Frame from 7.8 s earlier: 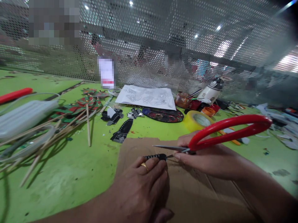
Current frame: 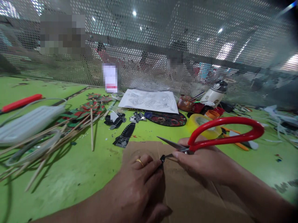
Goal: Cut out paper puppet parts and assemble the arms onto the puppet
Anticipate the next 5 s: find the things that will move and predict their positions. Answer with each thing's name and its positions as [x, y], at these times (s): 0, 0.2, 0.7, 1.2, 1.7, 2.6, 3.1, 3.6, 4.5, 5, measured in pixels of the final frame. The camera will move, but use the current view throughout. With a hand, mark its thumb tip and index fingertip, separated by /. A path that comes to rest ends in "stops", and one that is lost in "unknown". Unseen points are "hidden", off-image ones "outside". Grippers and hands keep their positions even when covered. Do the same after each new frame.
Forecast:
red-handled scissors: [207, 138] [207, 139] [206, 139] [208, 139] [204, 135] [200, 131] [215, 132] [213, 144] stops
left hand: [169, 208]/[166, 187] [168, 204]/[165, 186] [168, 204]/[165, 184] [168, 205]/[167, 184] [168, 206]/[164, 188] [170, 196]/[168, 191] [161, 181]/[165, 185] unknown
right hand: [176, 150]/[180, 158] [176, 150]/[179, 158] [175, 151]/[180, 159] [176, 151]/[179, 159] [175, 150]/[178, 159] [175, 151]/[178, 158] [184, 150]/[187, 155] [181, 160]/[181, 167] [178, 161]/[185, 168] [177, 159]/[183, 165]

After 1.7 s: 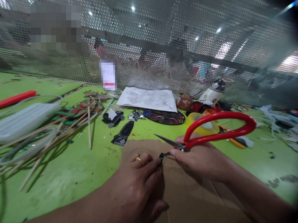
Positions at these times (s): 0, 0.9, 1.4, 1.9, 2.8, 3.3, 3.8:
red-handled scissors: [203, 133] [199, 129] [213, 130] [211, 142] [211, 144] [210, 143] [201, 141]
left hand: [166, 203]/[163, 185] [168, 193]/[166, 189] [160, 178]/[163, 182] unknown
right hand: [174, 148]/[177, 157] [173, 149]/[176, 156] [182, 148]/[185, 153] [180, 158]/[179, 165] [177, 159]/[183, 166] [175, 157]/[181, 162] [175, 158]/[175, 166]

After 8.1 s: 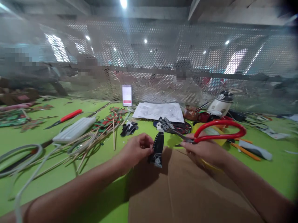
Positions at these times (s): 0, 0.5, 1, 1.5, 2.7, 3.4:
black and white paper puppet body: [159, 144] [172, 164] [174, 160] [171, 161] stops
left hand: [157, 150]/[152, 144] [166, 178]/[170, 181] [175, 199]/[188, 200] [179, 196]/[183, 185] [180, 202]/[181, 180] [180, 203]/[182, 181]
right hand: [182, 141]/[186, 149] [180, 152]/[182, 156] [181, 151]/[184, 157] [182, 153]/[183, 158] [180, 152]/[182, 156] [180, 152]/[180, 156]

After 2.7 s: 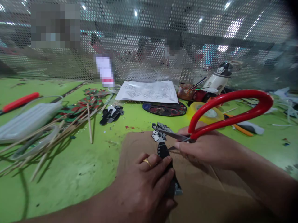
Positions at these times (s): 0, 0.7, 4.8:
left hand: [176, 199]/[176, 171] [176, 198]/[177, 172] [168, 197]/[175, 177]

